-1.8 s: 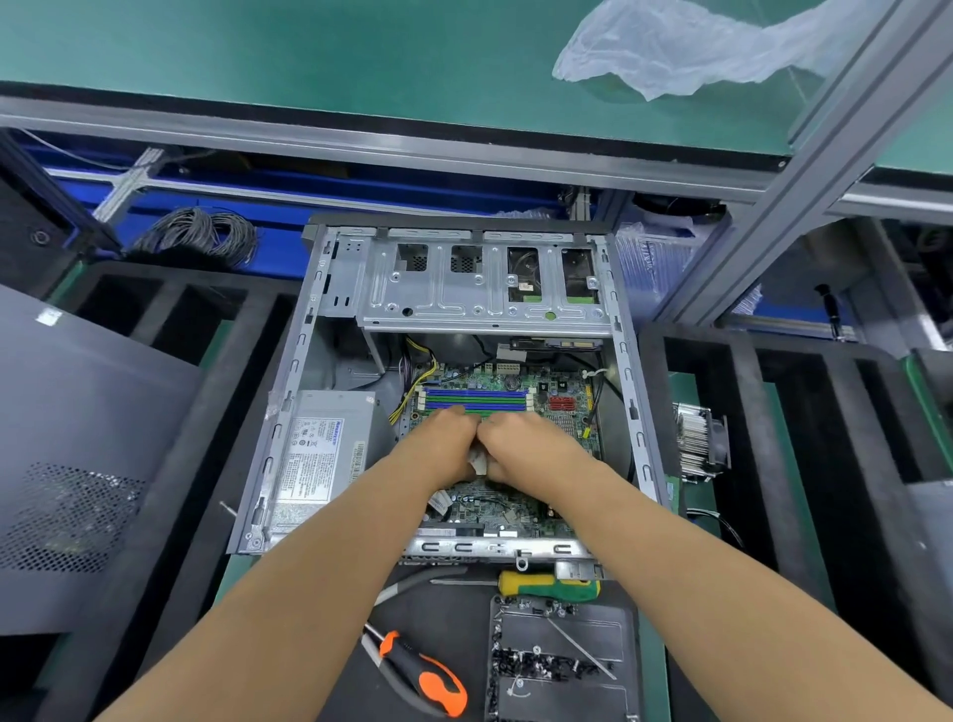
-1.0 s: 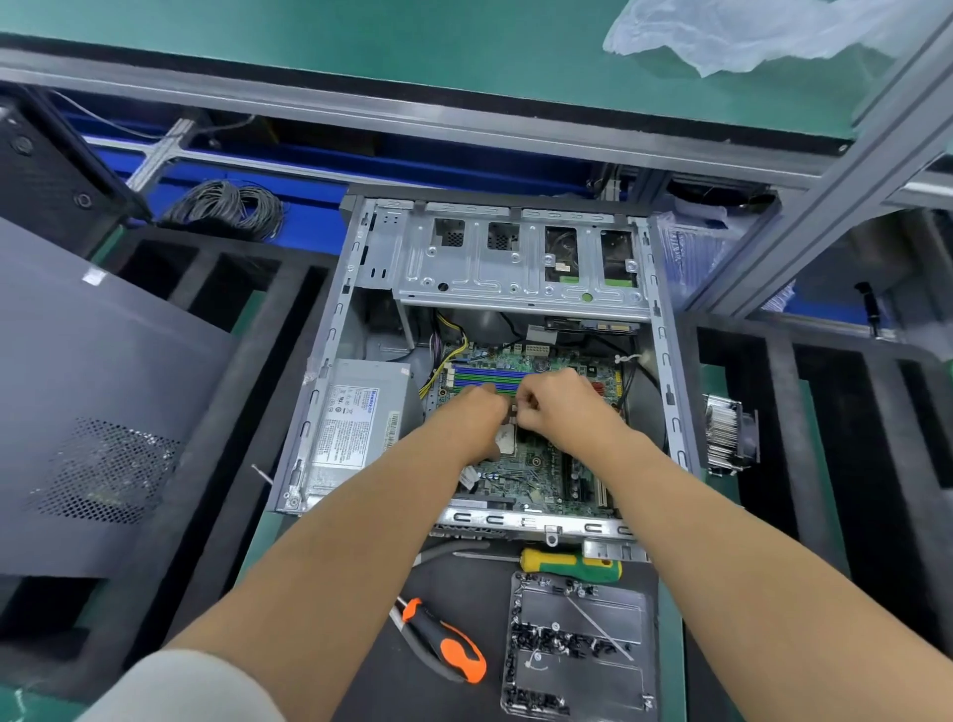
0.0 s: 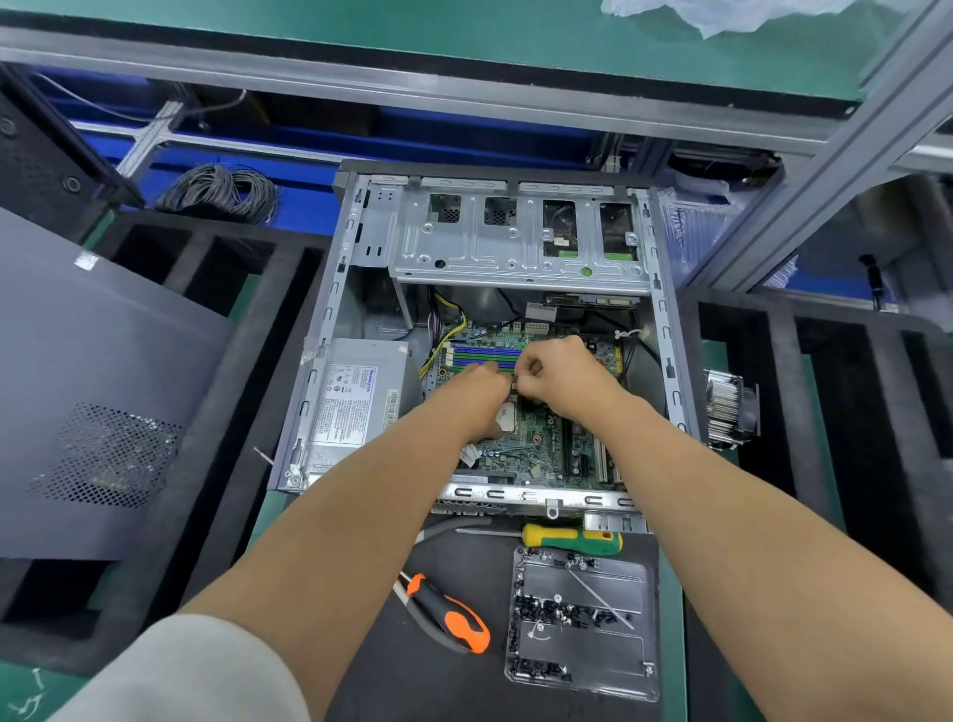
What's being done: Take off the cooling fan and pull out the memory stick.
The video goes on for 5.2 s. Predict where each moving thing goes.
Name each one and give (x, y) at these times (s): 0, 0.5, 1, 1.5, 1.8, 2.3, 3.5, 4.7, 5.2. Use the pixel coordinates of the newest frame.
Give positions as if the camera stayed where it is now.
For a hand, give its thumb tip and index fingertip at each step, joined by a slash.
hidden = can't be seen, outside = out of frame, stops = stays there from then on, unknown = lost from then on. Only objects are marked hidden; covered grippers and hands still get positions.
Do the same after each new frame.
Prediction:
square CPU chip: hidden hidden hidden hidden hidden hidden hidden (504, 404) (497, 384)
left hand: (498, 430)/(499, 394) (496, 426)/(503, 395) (501, 429)/(503, 394) (496, 430)/(496, 407) (499, 425)/(497, 407) (500, 436)/(501, 391) (498, 433)/(499, 393) (501, 425)/(500, 384) (497, 409)/(503, 368)
right hand: (528, 378)/(523, 382) (517, 425)/(516, 422) (514, 439)/(520, 423) (523, 427)/(514, 426) (526, 392)/(523, 397) (523, 378)/(522, 386) (525, 369)/(523, 378) (527, 372)/(524, 380) (528, 392)/(526, 374)

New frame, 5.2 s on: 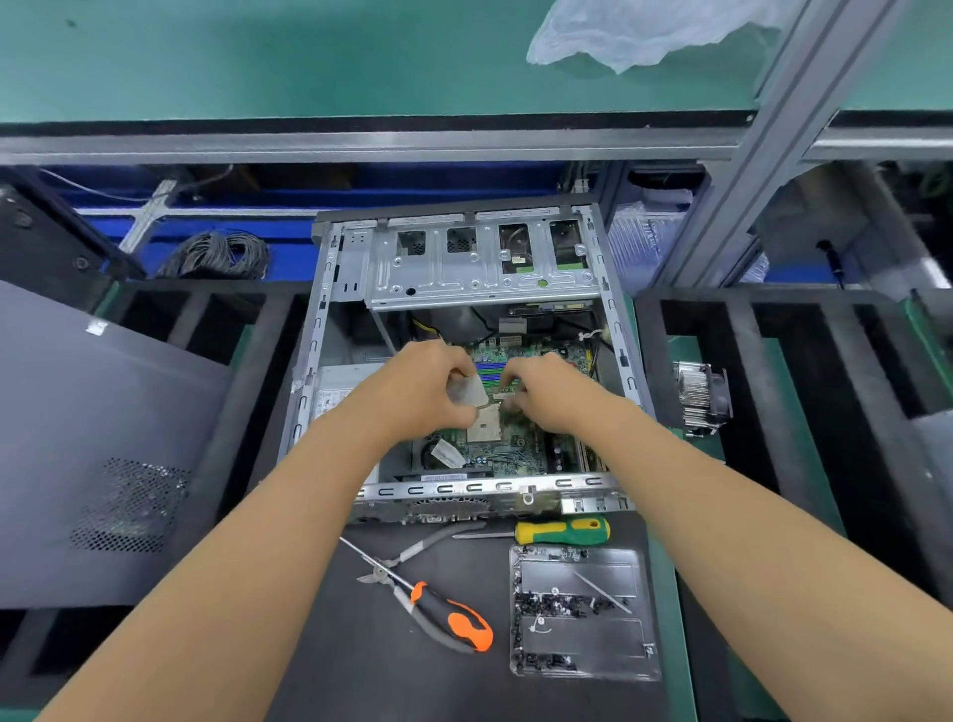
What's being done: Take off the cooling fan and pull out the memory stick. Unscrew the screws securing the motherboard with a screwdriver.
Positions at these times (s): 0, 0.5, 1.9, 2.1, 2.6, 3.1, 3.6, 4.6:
square CPU chip: (468, 390) (690, 560) (679, 561) stops
long orange and black screwdriver: (429, 601) (429, 601) (429, 601) (429, 601) (429, 601) (441, 580) (579, 549) (748, 389)
left hand: (471, 413)/(474, 376) (698, 601)/(707, 541) (593, 524)/(603, 550) (576, 528)/(582, 557) (482, 533)/(491, 567) (374, 537)/(382, 562) (371, 568)/(366, 555) (417, 437)/(450, 446)
right hand: (504, 398)/(502, 382) (672, 405)/(665, 430) (675, 583)/(687, 543) (671, 588)/(688, 538) (515, 609)/(531, 579) (460, 627)/(457, 588) (620, 531)/(599, 581) (810, 355)/(769, 387)

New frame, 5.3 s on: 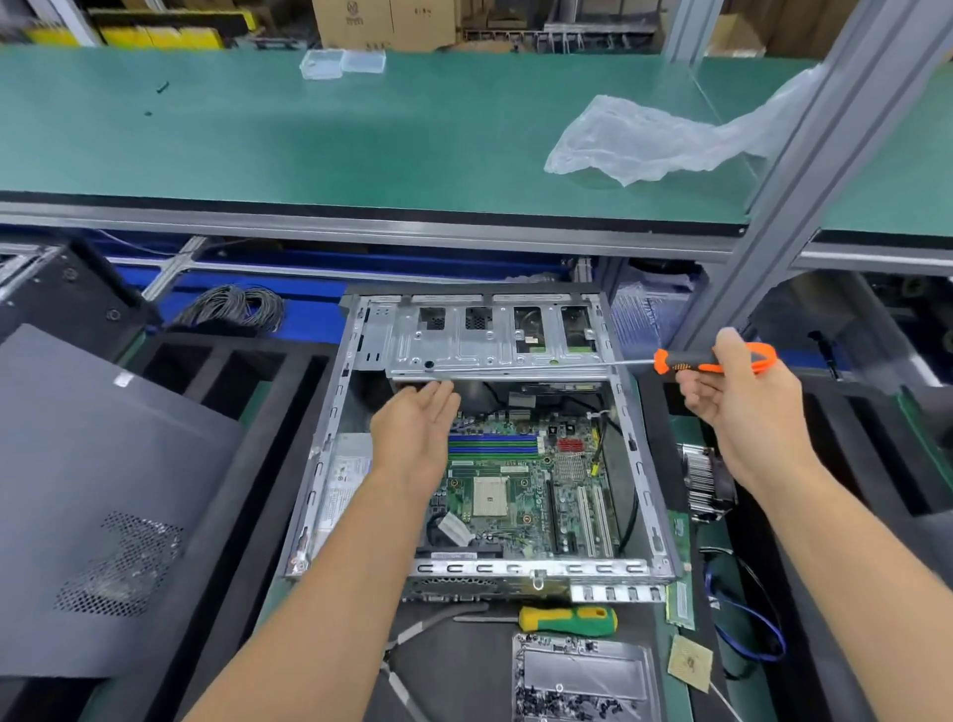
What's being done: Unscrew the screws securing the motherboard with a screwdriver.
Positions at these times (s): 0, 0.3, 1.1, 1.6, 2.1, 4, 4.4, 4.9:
long orange and black screwdriver: (679, 360) (647, 311) (496, 266) (412, 241) (412, 271) (414, 272) (399, 253) (403, 260)
left hand: (433, 398)/(418, 390) (443, 403)/(417, 396) (384, 378)/(402, 377) (405, 354)/(396, 338) (423, 340)/(427, 335) (429, 343)/(420, 329) (411, 283)/(412, 260) (422, 278)/(416, 256)
right hand: (727, 329)/(707, 354) (700, 272)/(680, 299) unknown

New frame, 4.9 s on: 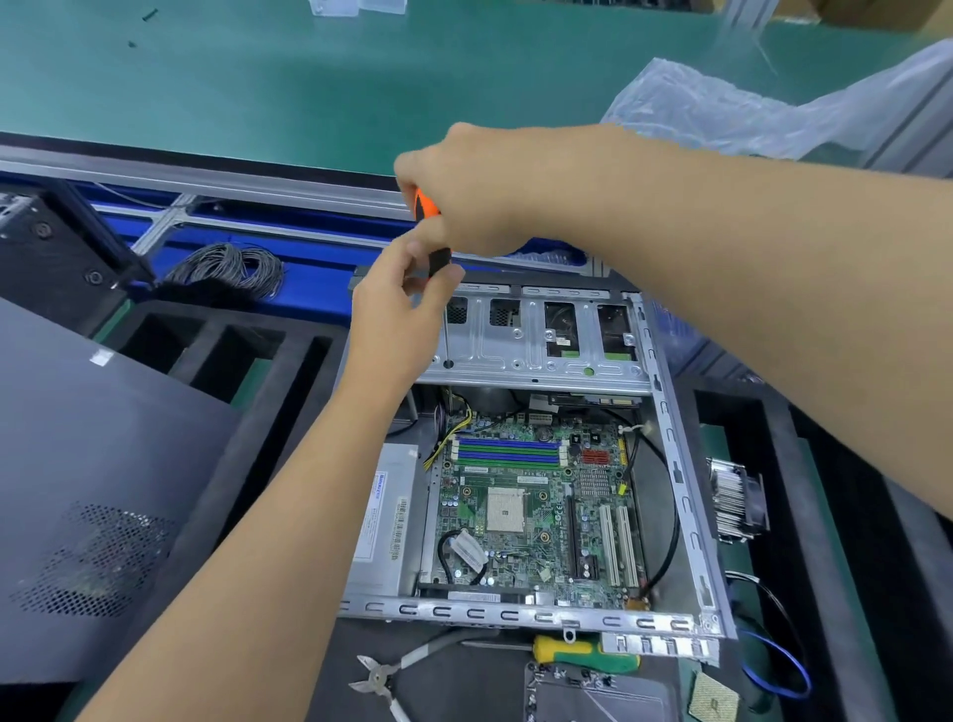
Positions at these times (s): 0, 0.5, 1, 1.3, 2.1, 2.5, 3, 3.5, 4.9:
right hand: (413, 229)/(427, 206) (417, 244)/(442, 218) (424, 246)/(459, 213) (447, 244)/(430, 220) (391, 231)/(467, 206) (425, 241)/(429, 215) (438, 241)/(438, 200) (411, 242)/(446, 199) (410, 243)/(434, 195)

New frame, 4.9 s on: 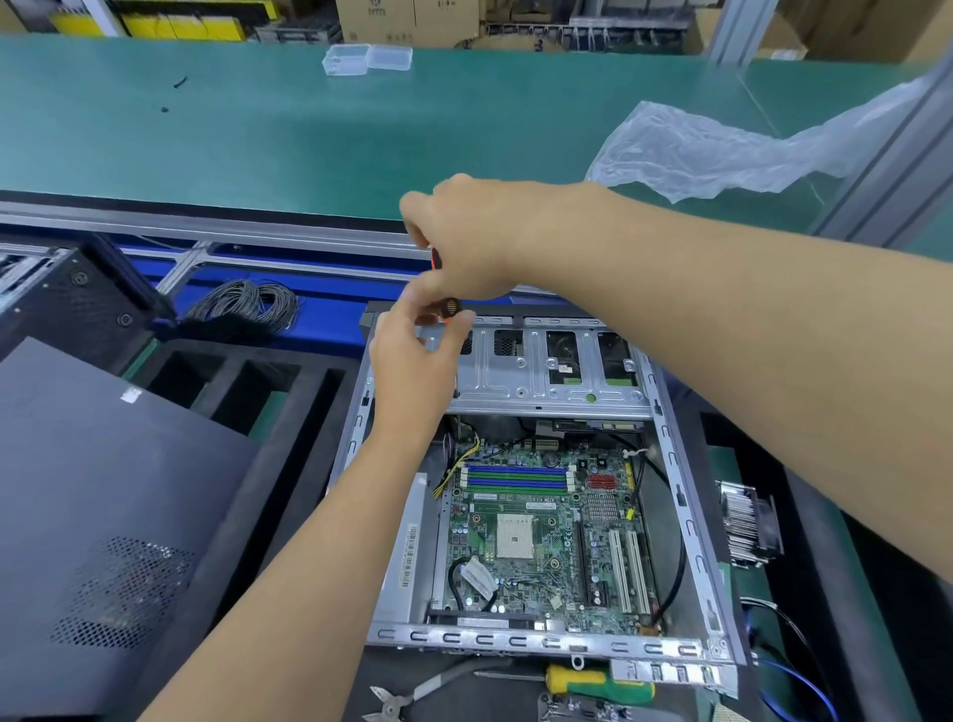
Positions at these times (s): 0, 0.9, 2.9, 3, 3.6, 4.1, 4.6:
long orange and black screwdriver: (445, 304) (449, 307) hidden hidden hidden (736, 260) (736, 399)
right hand: (415, 285)/(435, 240) (439, 284)/(428, 258) unknown

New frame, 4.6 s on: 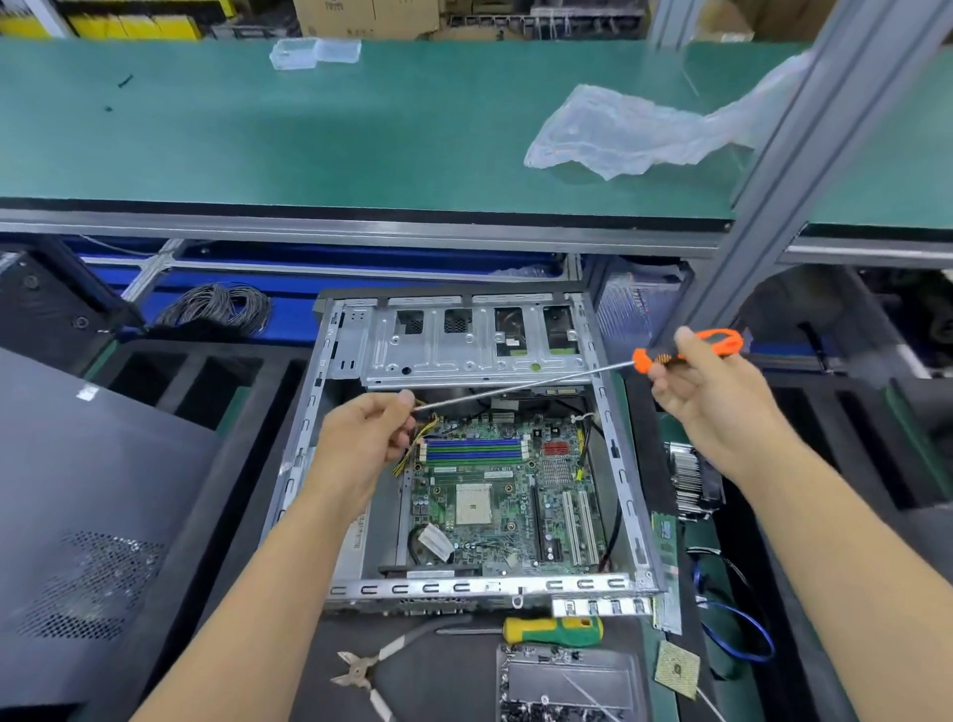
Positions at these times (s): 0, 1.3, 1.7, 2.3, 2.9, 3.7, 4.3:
long orange and black screwdriver: (658, 356) (499, 345) (449, 333) (405, 330) (400, 333) (374, 325) (383, 325)
left hand: (408, 395)/(413, 407) (455, 420)/(453, 421) (438, 419)/(435, 423) (418, 415)/(416, 421) (417, 415)/(415, 420) (399, 371)/(383, 354) (366, 409)/(365, 370)
right hand: (676, 333)/(679, 345) (491, 325)/(519, 323) (432, 312)/(464, 298) (376, 312)/(408, 285) (369, 319)/(404, 289) (333, 298)/(377, 267) (305, 292)/(359, 264)

